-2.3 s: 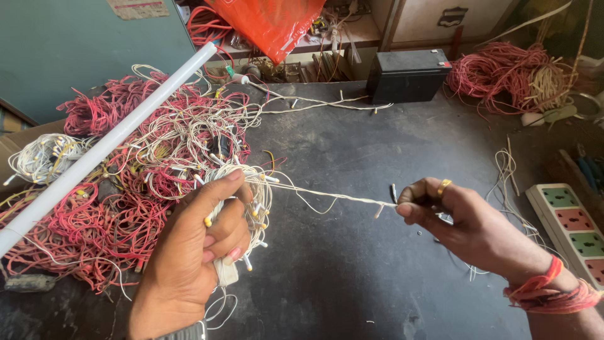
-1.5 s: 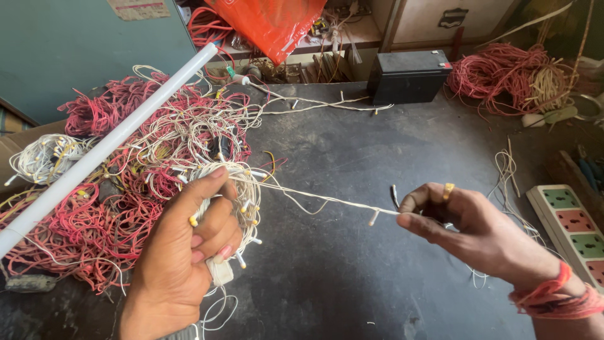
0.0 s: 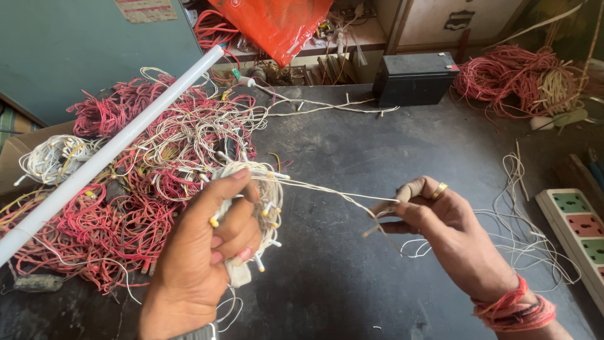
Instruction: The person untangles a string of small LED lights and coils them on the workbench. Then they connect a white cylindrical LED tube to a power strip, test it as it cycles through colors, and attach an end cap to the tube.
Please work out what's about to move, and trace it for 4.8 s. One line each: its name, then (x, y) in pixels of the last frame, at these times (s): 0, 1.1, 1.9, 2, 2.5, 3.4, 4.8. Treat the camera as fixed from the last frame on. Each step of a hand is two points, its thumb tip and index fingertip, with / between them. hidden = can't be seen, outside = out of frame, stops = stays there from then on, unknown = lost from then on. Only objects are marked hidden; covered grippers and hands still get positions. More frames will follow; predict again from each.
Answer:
white LED string lights with controller: (264, 200) (246, 195) (249, 195) (252, 195) (236, 192) (229, 166) (246, 174)
left hand: (235, 176)/(251, 199) (213, 170)/(225, 192) (218, 171)/(231, 192) (220, 172)/(235, 194) (196, 172)/(208, 191) (252, 157)/(268, 163) (174, 155)/(216, 123)
right hand: (406, 205)/(398, 207) (391, 211)/(384, 219) (403, 212)/(399, 219) (404, 214)/(405, 224) (442, 208)/(433, 215) (389, 285)/(375, 290) (383, 248)/(378, 252)

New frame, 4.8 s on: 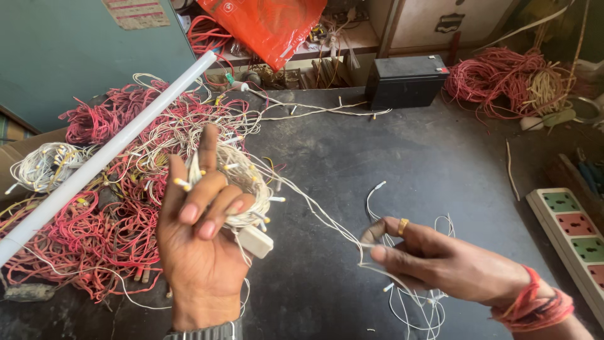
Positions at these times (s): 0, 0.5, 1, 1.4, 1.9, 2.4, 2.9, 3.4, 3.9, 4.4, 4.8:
white LED string lights with controller: (238, 179) (211, 179) (190, 193) (327, 190) (363, 249) (340, 229) (329, 227) (333, 229) (326, 219) (327, 220) (333, 222)
left hand: (165, 161)/(207, 129) (131, 171)/(165, 133) (139, 168)/(159, 143) (343, 187)/(348, 213) (351, 199)/(397, 278) (350, 252)/(368, 261) (355, 251)/(355, 254) (357, 255)/(352, 254) (357, 244)/(354, 241) (356, 246)/(350, 240) (356, 249)/(348, 249)
right hand: (376, 250)/(371, 254) (369, 245)/(382, 299) (401, 278)/(390, 304) (458, 209)/(440, 229) (410, 195)/(410, 209) (451, 189)/(443, 198) (440, 202)/(427, 213) (380, 250)/(370, 246) (378, 230)/(376, 237) (382, 241)/(377, 246) (380, 229)/(379, 240)

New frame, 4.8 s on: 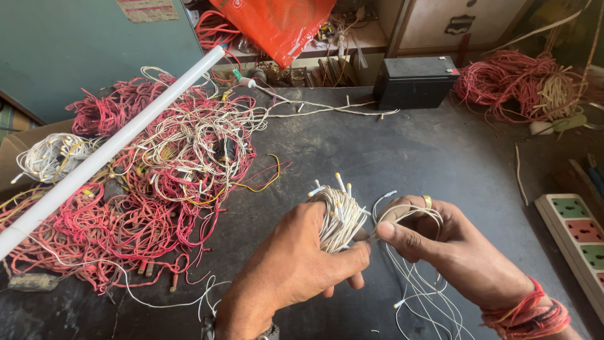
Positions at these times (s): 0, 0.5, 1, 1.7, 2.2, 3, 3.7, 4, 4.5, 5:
white LED string lights with controller: (340, 221) (340, 225) (330, 218) (328, 210) (326, 215) (364, 259) (232, 171) (339, 198) (258, 215) (225, 184)
left hand: (364, 249)/(355, 248) (366, 256)/(353, 252) (361, 240)/(355, 246) (358, 226)/(351, 232) (360, 235)/(354, 237) (362, 221)/(368, 288) (203, 155)/(234, 122) (355, 194)/(348, 219) (186, 180)/(199, 249) (162, 158)/(204, 128)
right hand: (387, 230)/(385, 241) (381, 225)/(377, 236) (386, 224)/(384, 228) (381, 235)/(375, 230) (376, 227)/(375, 233) (431, 200)/(415, 194) (347, 281)/(333, 286) (409, 216)/(405, 226) (433, 198)/(447, 231) (353, 276)/(347, 279)

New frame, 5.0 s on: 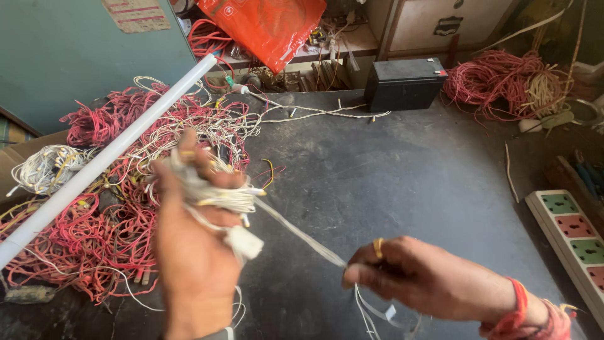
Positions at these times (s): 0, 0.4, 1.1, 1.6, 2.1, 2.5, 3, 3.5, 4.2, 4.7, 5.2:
white LED string lights with controller: (217, 191) (353, 246) (322, 242) (261, 186) (378, 251) (347, 229) (352, 230) (299, 187) (284, 187) (351, 225) (322, 219)
left hand: (155, 168)/(196, 136) (361, 218)/(352, 252) (282, 217)/(301, 281) (258, 159)/(276, 137) (377, 219)/(382, 263) (327, 197)/(338, 243) (330, 200)/(332, 249) (244, 161)/(269, 190) (239, 165)/(266, 181) (327, 200)/(356, 239) (286, 196)/(317, 220)
right hand: (346, 278)/(341, 281) (392, 214)/(385, 228) (432, 179)/(436, 196) (347, 293)/(338, 285) (404, 205)/(400, 207) (377, 208)/(376, 231) (402, 198)/(385, 157) (382, 195)/(325, 200) (385, 236)/(390, 270) (412, 188)/(414, 213) (379, 218)/(404, 246)

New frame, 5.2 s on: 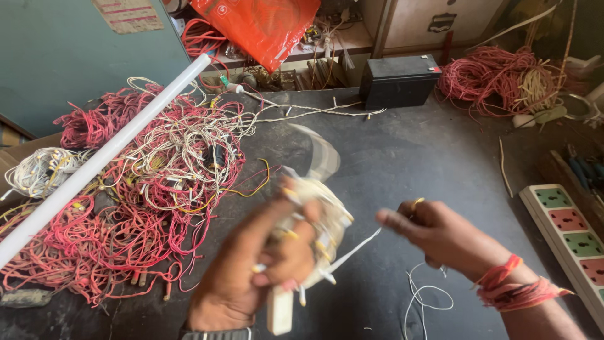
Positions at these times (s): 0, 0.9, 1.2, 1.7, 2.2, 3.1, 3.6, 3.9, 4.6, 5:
white LED string lights with controller: (319, 217) (347, 238) (343, 230) (342, 226) (337, 225) (343, 228) (345, 223) (332, 216) (331, 221) (329, 220)
left hand: (282, 194)/(314, 218) (380, 249)/(366, 257) (361, 228)/(369, 243) (361, 229)/(374, 226) (343, 204)/(362, 208) (332, 185)/(385, 207) (340, 196)/(369, 201) (359, 210)/(367, 233) (348, 212)/(360, 240) (317, 193)/(344, 201)
right hand: (376, 215)/(401, 243) (393, 178)/(394, 207) (394, 182)/(398, 211) (369, 219)/(358, 216) (366, 227)/(346, 198) (344, 243)/(350, 228) (366, 227)/(354, 220) (384, 216)/(382, 218) (356, 218)/(351, 217) (337, 246)/(331, 238)

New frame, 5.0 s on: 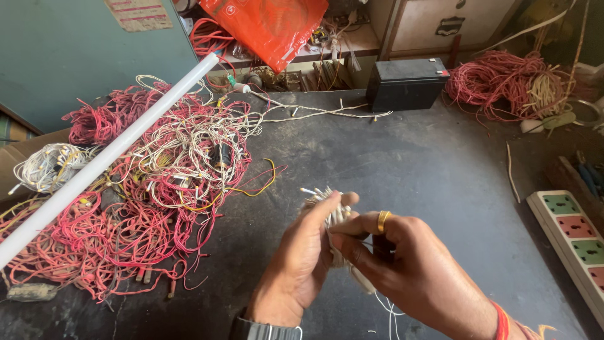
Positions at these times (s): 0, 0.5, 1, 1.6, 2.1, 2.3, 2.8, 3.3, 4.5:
white LED string lights with controller: (334, 222) (273, 195) (284, 192) (318, 197) (322, 223) (323, 246) (342, 250) (346, 214) (361, 206)
left hand: (322, 194)/(349, 203) (230, 174)/(247, 167) (238, 168)/(259, 160) (302, 176)/(332, 185) (334, 201)/(341, 231) (334, 209)/(342, 244) (333, 189)/(364, 241) (394, 205)/(372, 241) (384, 199)/(384, 230)
right hand: (342, 248)/(335, 240) (433, 263)/(422, 262) (388, 243)/(384, 189) (363, 232)/(356, 239) (354, 226)/(354, 227) (356, 238)/(347, 235) (340, 232)/(345, 243) (365, 206)/(360, 217) (385, 205)/(390, 232)

